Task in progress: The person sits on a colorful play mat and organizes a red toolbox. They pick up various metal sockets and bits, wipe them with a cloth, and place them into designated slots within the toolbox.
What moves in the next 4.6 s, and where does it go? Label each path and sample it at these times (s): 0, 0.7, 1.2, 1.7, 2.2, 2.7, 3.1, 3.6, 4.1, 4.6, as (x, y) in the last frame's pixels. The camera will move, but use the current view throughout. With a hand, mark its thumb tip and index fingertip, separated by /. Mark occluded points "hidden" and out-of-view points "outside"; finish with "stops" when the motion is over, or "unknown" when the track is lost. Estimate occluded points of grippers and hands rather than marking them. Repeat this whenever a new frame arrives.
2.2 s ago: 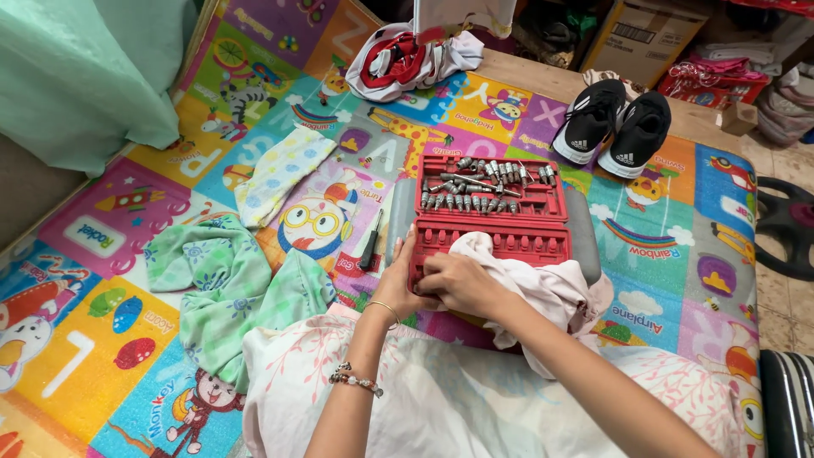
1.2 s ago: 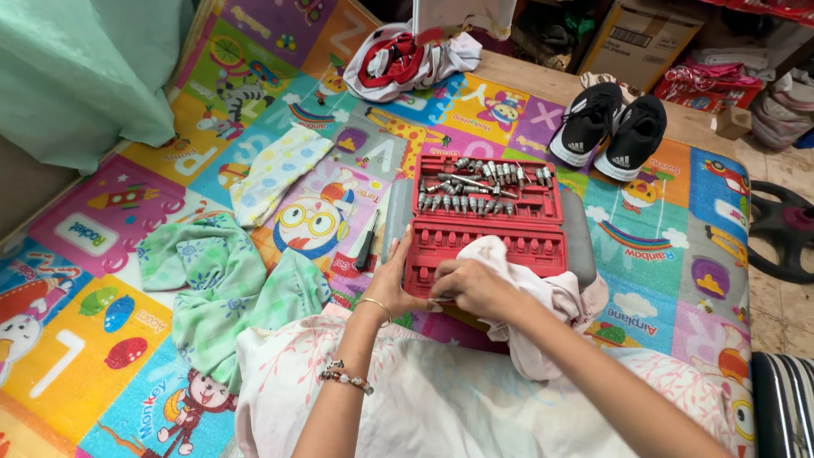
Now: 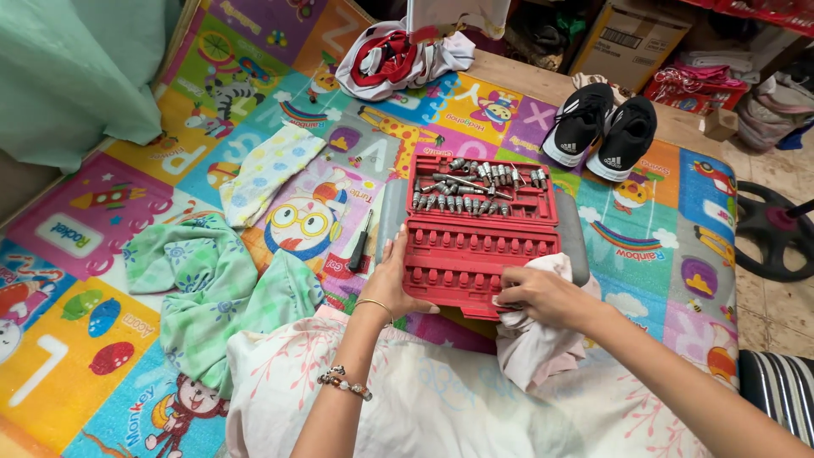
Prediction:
pale pink cloth: (537, 333) (544, 344) (553, 322) (550, 321) (544, 321) (539, 331) (542, 339) (586, 321) (571, 316) (530, 293)
left hand: (435, 315)/(399, 224) (437, 317)/(402, 225) (455, 308)/(394, 248) (456, 307)/(399, 251) (457, 307)/(397, 250) (458, 307)/(399, 251) (460, 307)/(401, 251) (461, 304)/(402, 247) (461, 303)/(407, 249) (441, 303)/(406, 260)
right hand: (523, 305)/(497, 303) (539, 312)/(518, 306) (510, 289)/(487, 280) (504, 304)/(484, 298) (486, 303)/(472, 296) (484, 302)/(479, 298) (494, 306)/(490, 302) (689, 275)/(692, 265) (558, 228)/(555, 225) (412, 276)/(409, 264)

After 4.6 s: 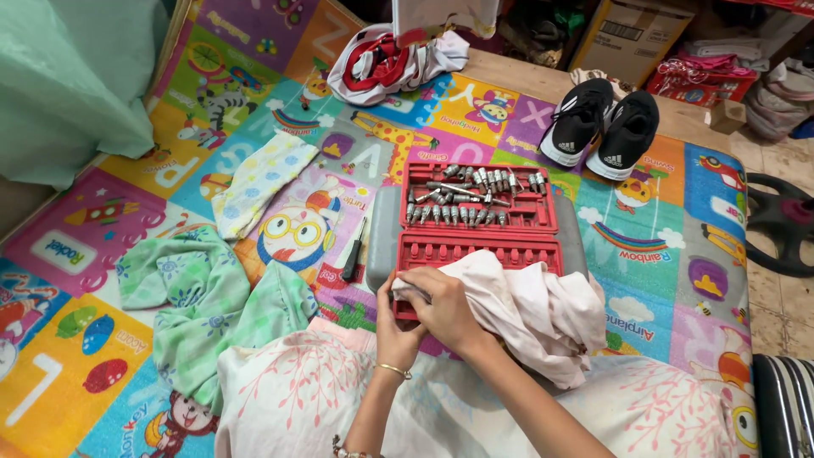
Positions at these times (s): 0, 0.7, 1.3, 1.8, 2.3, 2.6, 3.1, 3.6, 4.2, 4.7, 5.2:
pale pink cloth: (528, 309) (526, 310) (527, 311) (525, 309) (525, 307) (527, 306) (535, 300) (542, 302) (537, 300) (538, 297) (558, 342)
left hand: (437, 319)/(399, 274) (431, 317)/(399, 274) (442, 322)/(404, 279) (444, 318)/(407, 281) (445, 317)/(407, 281) (446, 315)/(409, 282) (438, 312)/(402, 279) (417, 282)/(393, 255) (403, 278)/(402, 256) stops
right hand: (404, 293)/(401, 280) (407, 305)/(406, 296) (405, 281)/(409, 279) (405, 261)/(411, 262) (408, 264)/(413, 261) (411, 242)/(417, 241) (453, 228)/(458, 228) (441, 257)/(453, 247) (421, 257)/(409, 242) (418, 252)/(410, 235) (535, 260)/(528, 247)

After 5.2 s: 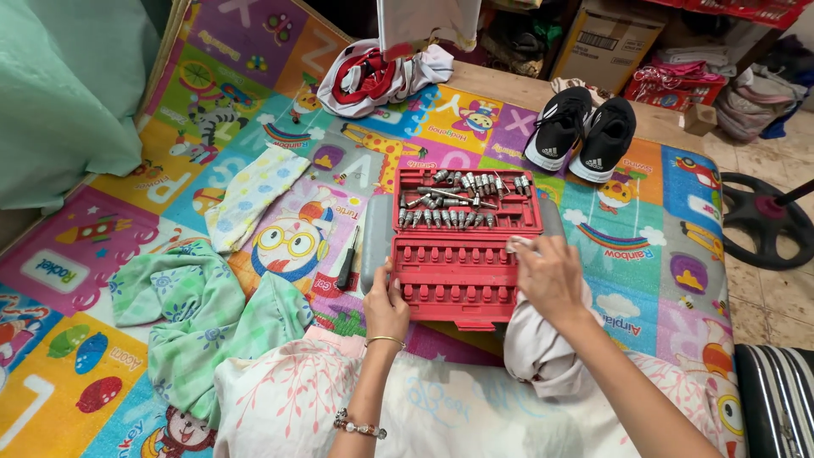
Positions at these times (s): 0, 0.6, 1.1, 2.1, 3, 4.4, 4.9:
pale pink cloth: (547, 337) (541, 311) (526, 300) (538, 341) (546, 344) (540, 347) (534, 353)
right hand: (521, 259)/(514, 246) (436, 261)/(427, 251) (411, 269)/(404, 261) (534, 276)/(504, 270) (563, 269)/(541, 259) (556, 247)/(562, 248) (552, 258)/(561, 268)

